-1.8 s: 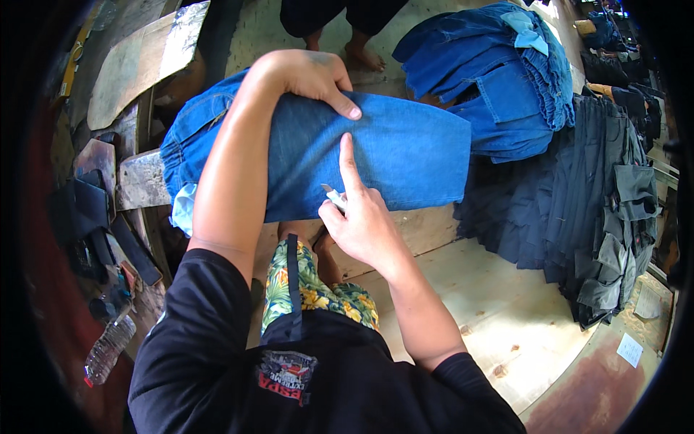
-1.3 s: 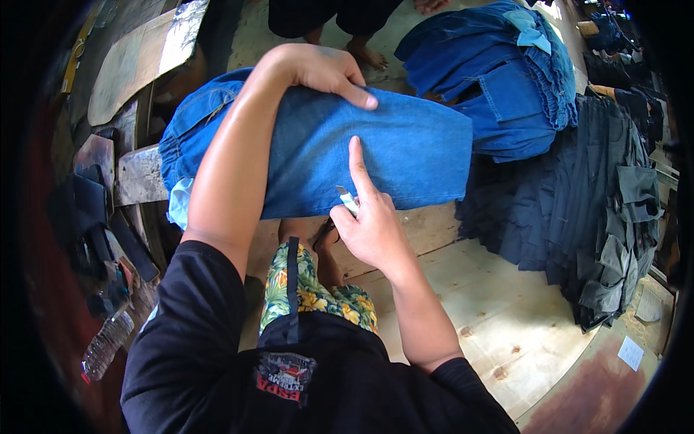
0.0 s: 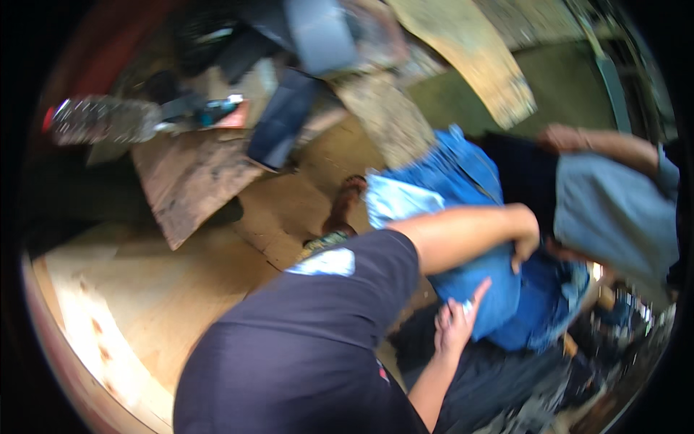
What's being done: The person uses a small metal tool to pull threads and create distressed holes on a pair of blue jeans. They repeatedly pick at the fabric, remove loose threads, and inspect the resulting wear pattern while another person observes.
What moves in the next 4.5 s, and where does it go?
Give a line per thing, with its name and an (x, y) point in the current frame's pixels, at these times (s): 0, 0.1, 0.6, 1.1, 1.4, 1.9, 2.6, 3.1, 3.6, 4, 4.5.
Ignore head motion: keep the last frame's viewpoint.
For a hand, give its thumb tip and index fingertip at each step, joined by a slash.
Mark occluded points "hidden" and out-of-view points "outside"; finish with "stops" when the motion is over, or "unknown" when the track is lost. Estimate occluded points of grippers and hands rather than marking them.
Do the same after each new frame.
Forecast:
blue denim jeans: (461, 244) (450, 242) (461, 251) (469, 256) stops
small metal blade tool: (466, 309) (460, 308) (471, 305) (486, 287) (487, 284) (462, 305) (493, 283) (470, 299) (473, 303) (492, 282) (464, 306)
left hand: (508, 275)/(511, 258) (504, 272)/(505, 256) (503, 263)/(500, 243) (507, 267)/(504, 251) (507, 264)/(504, 249) (507, 260)/(504, 247) stops
right hand: (448, 300)/(484, 280) (445, 297)/(481, 279) (469, 300)/(475, 298) (489, 277)/(493, 276) (491, 276)/(492, 272) (465, 295)/(468, 292) (496, 275)/(497, 272) (474, 289)/(477, 287) (478, 291)/(482, 289) (496, 274)/(498, 271) (468, 294)/(473, 291)

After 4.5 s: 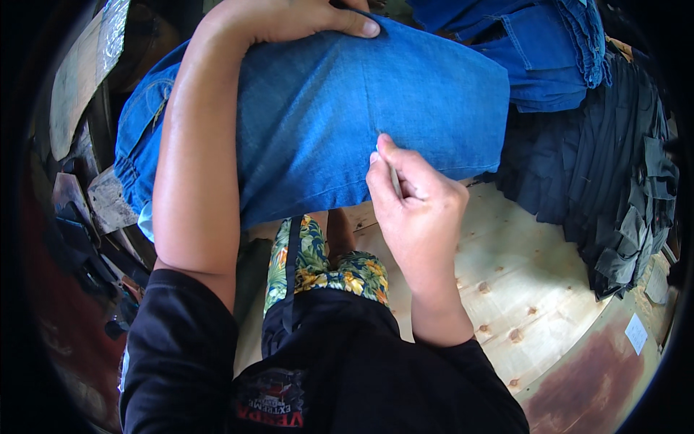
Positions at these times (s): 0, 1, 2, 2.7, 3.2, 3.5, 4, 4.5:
blue denim jeans: (314, 117) (313, 116) (316, 118) (320, 117) (303, 127) (312, 116) (374, 64) (398, 32)
small metal blade tool: (393, 176) (390, 128) (394, 100) (399, 185) (361, 162) (381, 134) (416, 100) (446, 105)
left hand: (372, 36)/(361, 26) (369, 37)/(357, 25) (373, 38)/(360, 28) (369, 35)/(358, 25) (346, 72)/(301, 60) (381, 47)/(368, 29) (430, 29)/(436, 5) (462, 10)/(473, 9)
right hand: (380, 154)/(380, 142) (377, 113)/(379, 103) (381, 89)/(381, 82) (385, 163)/(388, 158) (351, 146)/(352, 133) (366, 138)/(370, 124) (404, 104)/(414, 88) (433, 101)/(439, 85)

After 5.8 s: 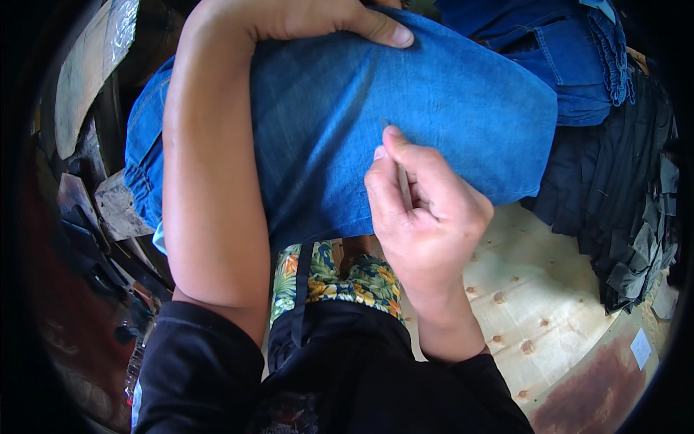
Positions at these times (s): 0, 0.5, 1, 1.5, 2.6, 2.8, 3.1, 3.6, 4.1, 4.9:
blue denim jeans: (331, 128) (330, 130) (336, 132) (340, 131) (343, 127) (347, 126) (351, 128) (342, 152) (303, 128) (334, 99)
small metal blade tool: (402, 177) (400, 195) (409, 168) (407, 202) (423, 175) (427, 170) (429, 195) (454, 157) (458, 152) hidden
left hand: (413, 56)/(396, 31) (411, 55)/(392, 36) (421, 52)/(401, 34) (409, 50)/(388, 34) (423, 52)/(398, 32) (428, 54)/(401, 32) (427, 49)/(396, 32) (381, 53)/(350, 11) (275, 197)/(222, 170) (316, 188)/(251, 148)
right hand: (388, 145)/(389, 140) (385, 165)/(382, 156) (395, 142)/(393, 132) (394, 170)/(395, 160) (410, 150)/(409, 139) (411, 141)/(411, 134) (411, 166)/(413, 164) (437, 160)/(453, 122) (445, 147)/(463, 112) (479, 152)/(501, 110)

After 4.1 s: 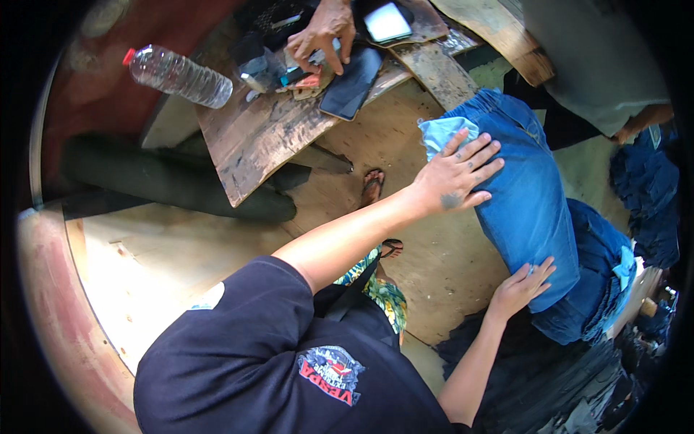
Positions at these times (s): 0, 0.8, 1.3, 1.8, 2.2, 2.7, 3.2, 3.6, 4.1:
small metal blade tool: (531, 271) hidden hidden (526, 270) (462, 209) (447, 204) (464, 206) hidden hidden
left hand: (488, 197)/(502, 163) (499, 217)/(516, 176) (491, 214)/(510, 171) (488, 176)/(497, 152) (505, 156)/(522, 140) (501, 155)/(518, 136) (506, 160)/(524, 140) (561, 171)/(555, 151) (575, 162)/(558, 142)
right hand: (529, 264)/(550, 257) (537, 279)/(558, 271) (533, 278)/(555, 269) (519, 260)/(536, 255) (456, 211)/(467, 214) (445, 204)/(453, 209) (462, 207)/(472, 208) (459, 215)/(465, 216) (465, 213)/(471, 204)

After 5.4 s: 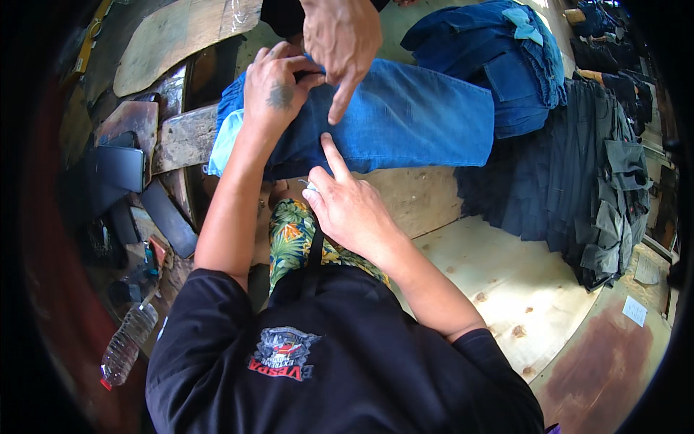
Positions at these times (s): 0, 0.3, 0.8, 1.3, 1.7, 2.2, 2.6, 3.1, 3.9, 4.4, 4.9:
blue denim jeans: (363, 117) (361, 117) (357, 121) (355, 118) (353, 118) (358, 112) (349, 112) (336, 104) (327, 109) stops
small metal blade tool: (311, 187) (309, 197) (309, 206) (312, 210) (308, 201) (308, 206) (317, 149) (316, 132) (318, 148) (322, 135) (318, 117)
left hand: (315, 78)/(311, 68) (301, 67)/(307, 58) (286, 81)/(293, 57) (290, 81)/(296, 62) (288, 80)/(295, 60) (297, 69)/(293, 63) (303, 87)/(296, 72) (307, 76)/(298, 68) (307, 76)/(300, 65) stops
right hand: (310, 193)/(323, 187) (308, 202)/(319, 196) (310, 210)/(322, 204) (313, 214)/(324, 209) (308, 208)/(320, 201) (309, 215)/(322, 210) (315, 152)/(315, 140) (306, 127)/(312, 118) (310, 137)/(312, 130) (314, 130)/(317, 122) (309, 111)/(312, 105)

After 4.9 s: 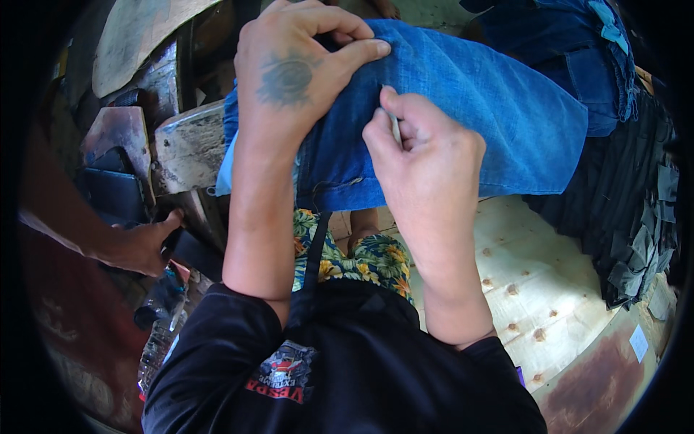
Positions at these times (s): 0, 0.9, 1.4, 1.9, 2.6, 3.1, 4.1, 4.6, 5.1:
blue denim jeans: (407, 109) (413, 107) (411, 105) (413, 112) (412, 105) (415, 112) (447, 111) (440, 118) (440, 119)
small metal blade tool: (394, 126) (403, 144) (400, 145) (399, 190) (406, 141) (407, 191) (419, 119) (440, 129) hidden
left hand: (378, 50)/(365, 32) (372, 51)/(367, 32) (375, 50)/(369, 30) (374, 48)/(365, 30) (383, 48)/(369, 30) (380, 45)/(365, 29) (326, 118)/(317, 110) (384, 136)/(369, 133) (356, 137)/(357, 131)
right hand: (380, 114)/(384, 103) (390, 133)/(393, 117) (387, 127)/(390, 115) (388, 169)/(392, 157) (391, 127)/(396, 116) (391, 170)/(397, 166) (387, 115)/(391, 109) (418, 134)/(425, 119) (422, 135)/(424, 123)

